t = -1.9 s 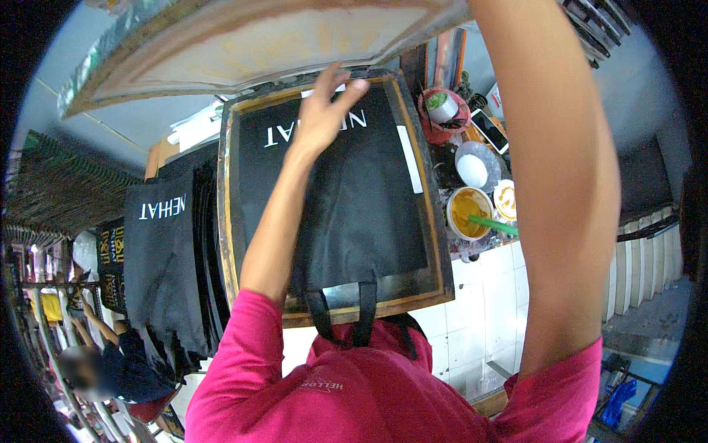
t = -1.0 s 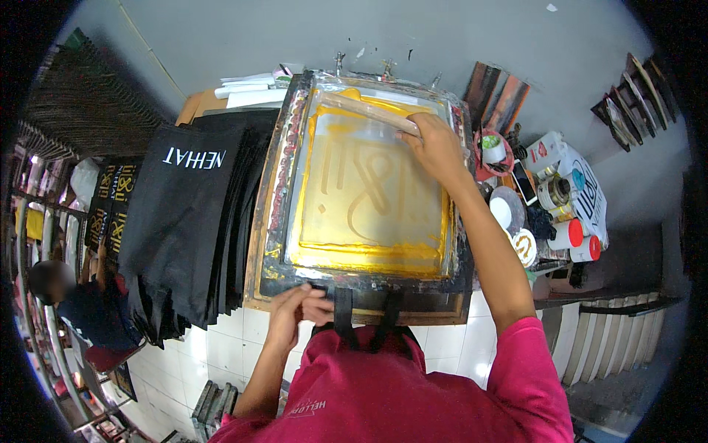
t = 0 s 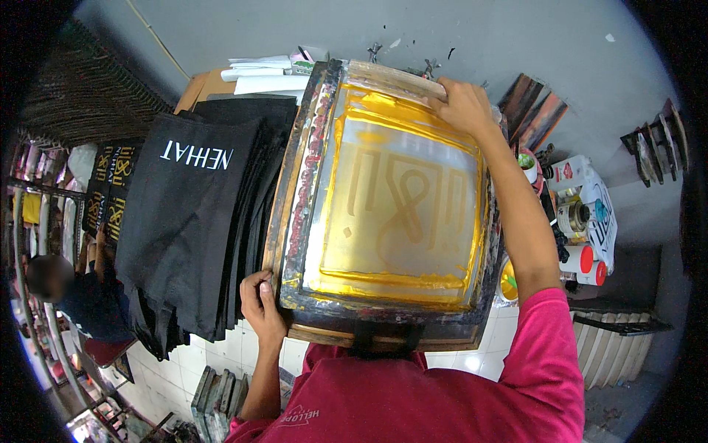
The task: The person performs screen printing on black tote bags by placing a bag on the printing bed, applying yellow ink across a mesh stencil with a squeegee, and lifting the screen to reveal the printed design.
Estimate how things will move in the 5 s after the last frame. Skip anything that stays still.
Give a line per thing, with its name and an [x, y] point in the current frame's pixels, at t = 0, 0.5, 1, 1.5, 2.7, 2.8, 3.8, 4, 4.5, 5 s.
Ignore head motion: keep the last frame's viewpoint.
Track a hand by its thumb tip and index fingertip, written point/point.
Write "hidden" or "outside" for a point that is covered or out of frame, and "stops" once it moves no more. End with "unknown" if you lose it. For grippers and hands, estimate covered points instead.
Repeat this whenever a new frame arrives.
wooden squeegee: [409, 86] [416, 141] [399, 86] [379, 148] [428, 110] [421, 100] [471, 219] [474, 217] [436, 198] [407, 205]
left hand: [263, 282]/[266, 274] [262, 278]/[265, 272] [260, 277]/[264, 273] [267, 278]/[267, 273] [253, 278]/[262, 273] [253, 278]/[262, 274] [274, 286]/[278, 280] [274, 287]/[280, 280] [273, 282]/[278, 277] [258, 277]/[262, 272]
right hand: [427, 100]/[441, 88] [426, 153]/[441, 143] [415, 104]/[428, 84] [396, 153]/[407, 124] [437, 122]/[452, 106] [431, 115]/[450, 97] [469, 227]/[497, 239] [462, 224]/[489, 238] [437, 201]/[455, 205] [426, 233]/[434, 215]

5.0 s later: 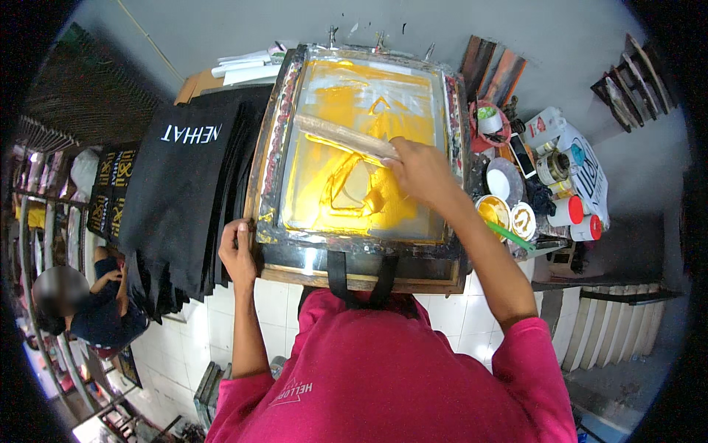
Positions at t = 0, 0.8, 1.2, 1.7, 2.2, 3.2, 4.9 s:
hinged screen printing frame: [363, 150] [363, 150] [363, 150] [363, 150] [363, 150] [370, 120] hidden
wooden squeegee: [365, 144] [366, 160] [370, 74] [364, 86] [361, 147] [369, 192] hidden
black tote bag: [175, 194] [175, 194] [175, 194] [175, 194] [175, 194] [175, 194] [198, 156]
left hand: [242, 225]/[246, 224] [237, 203]/[245, 203] [280, 111]/[279, 103] [330, 89]/[323, 77] [320, 152]/[315, 137] [287, 226]/[207, 182] [213, 187]/[205, 182]
right hand: [386, 167]/[392, 152] [391, 174]/[386, 155] [391, 86]/[396, 72] [391, 104]/[416, 95] [397, 159]/[420, 149] [456, 200]/[462, 184] unknown

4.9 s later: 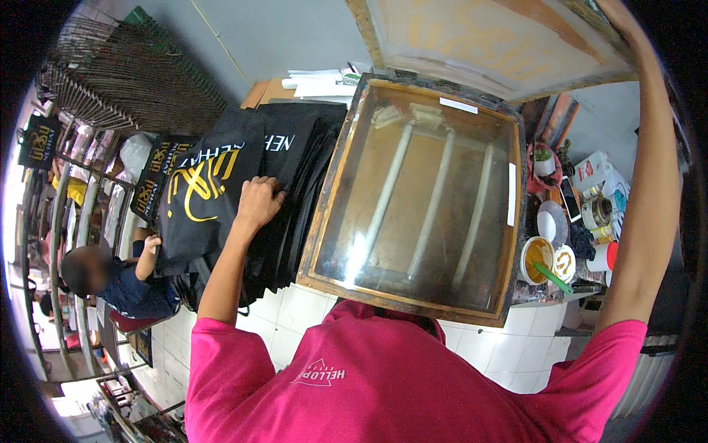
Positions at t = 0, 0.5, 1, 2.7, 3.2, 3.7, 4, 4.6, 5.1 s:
hinged screen printing frame: hidden hidden [491, 48] hidden hidden hidden [451, 175] [434, 180] [438, 180]
wooden squeegee: hidden hidden hidden hidden hidden hidden [463, 155] [422, 242] [440, 167]
black tote bag: [271, 161] [236, 186] [235, 186] [426, 211] [431, 201] [446, 201] [425, 276] stops
left hand: [283, 192]/[275, 186] [275, 199]/[269, 197] [270, 203]/[267, 204] [503, 177]/[488, 127] [507, 175]/[486, 124] [514, 130]/[496, 99] [380, 235]/[383, 241] [384, 271]/[379, 281] [374, 280]/[377, 285]

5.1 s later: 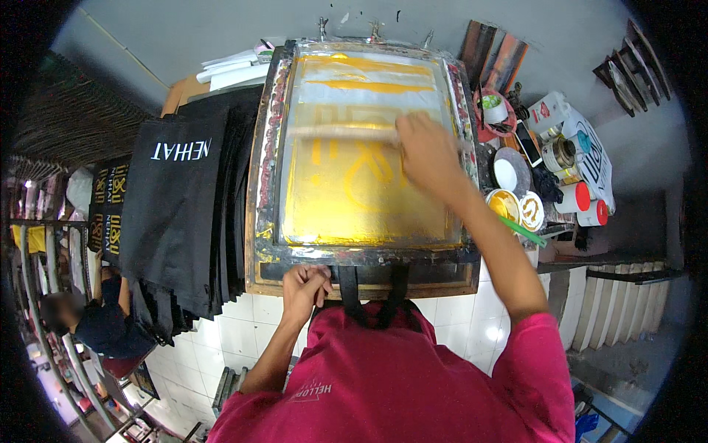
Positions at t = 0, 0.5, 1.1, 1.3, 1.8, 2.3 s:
wooden squeegee: [371, 134] [369, 68] [366, 103] [365, 125] [364, 235] [370, 245]
left hand: [324, 272]/[329, 276] [300, 240]/[317, 239] [325, 107]/[319, 93] [322, 130]/[317, 114] [308, 243]/[312, 221] [301, 258]/[257, 223]
right hand: [404, 141]/[405, 129] [403, 77]/[409, 60] [396, 119]/[426, 105] [397, 139]/[427, 125] [412, 244]/[429, 225] [417, 256]/[423, 238]

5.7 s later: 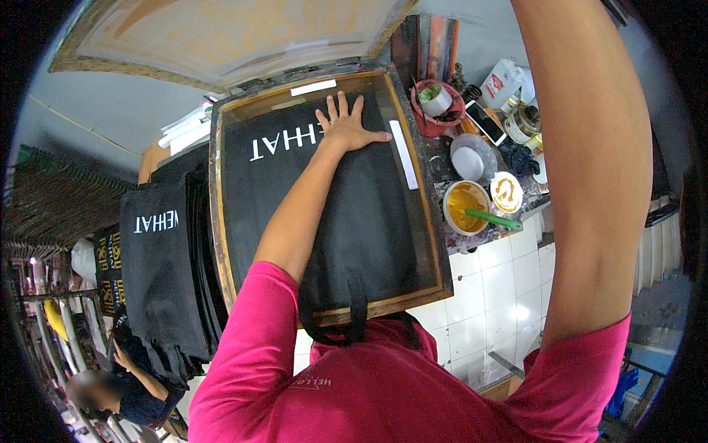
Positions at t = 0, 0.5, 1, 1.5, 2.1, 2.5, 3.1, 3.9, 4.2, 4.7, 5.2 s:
hinged screen printing frame: hidden hidden [234, 38] [297, 193] [302, 187] [306, 184] [293, 184] [293, 184] [293, 184] [298, 187] [257, 187]
wooden squeegee: hidden hidden hidden [312, 232] [318, 279] [297, 149] [298, 105] [305, 200] [318, 267] [326, 273] [253, 178]
black tote bag: [326, 210] [327, 199] [320, 193] [337, 295] [337, 295] [337, 295] [337, 295] [337, 295] [337, 295] [337, 295] [321, 256]
left hand: [390, 141]/[357, 98] [394, 132]/[354, 91] [378, 101]/[334, 69] [293, 295]/[299, 306] [301, 296]/[305, 307] [294, 302]/[305, 303] [254, 174]/[245, 163] [266, 215]/[257, 201] [274, 287]/[270, 269] [271, 299]/[205, 285] [279, 278]/[266, 269]

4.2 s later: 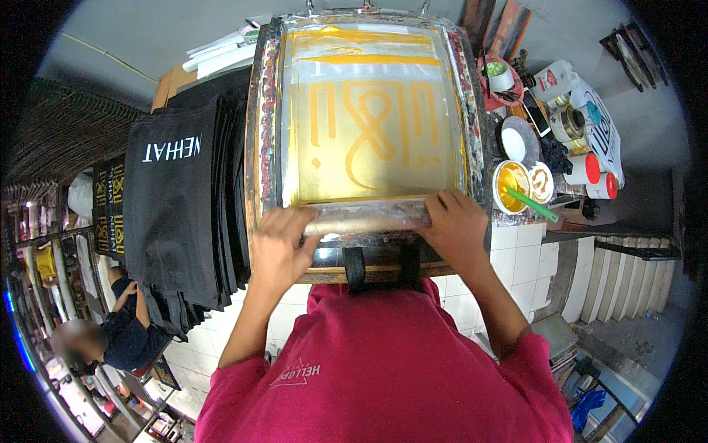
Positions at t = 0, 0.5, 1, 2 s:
hinged screen printing frame: [365, 122] [372, 126] [346, 113] outside
wooden squeegee: [368, 218] [378, 226] [363, 99] hidden
black tote bag: [382, 250] [382, 250] [373, 206] [162, 208]
left hand: [315, 234]/[315, 213] [305, 247]/[236, 225] [318, 224]/[302, 213] [118, 254]/[109, 252]
right hand: [412, 223]/[432, 205] [441, 225]/[443, 208] [505, 138]/[532, 120] unknown

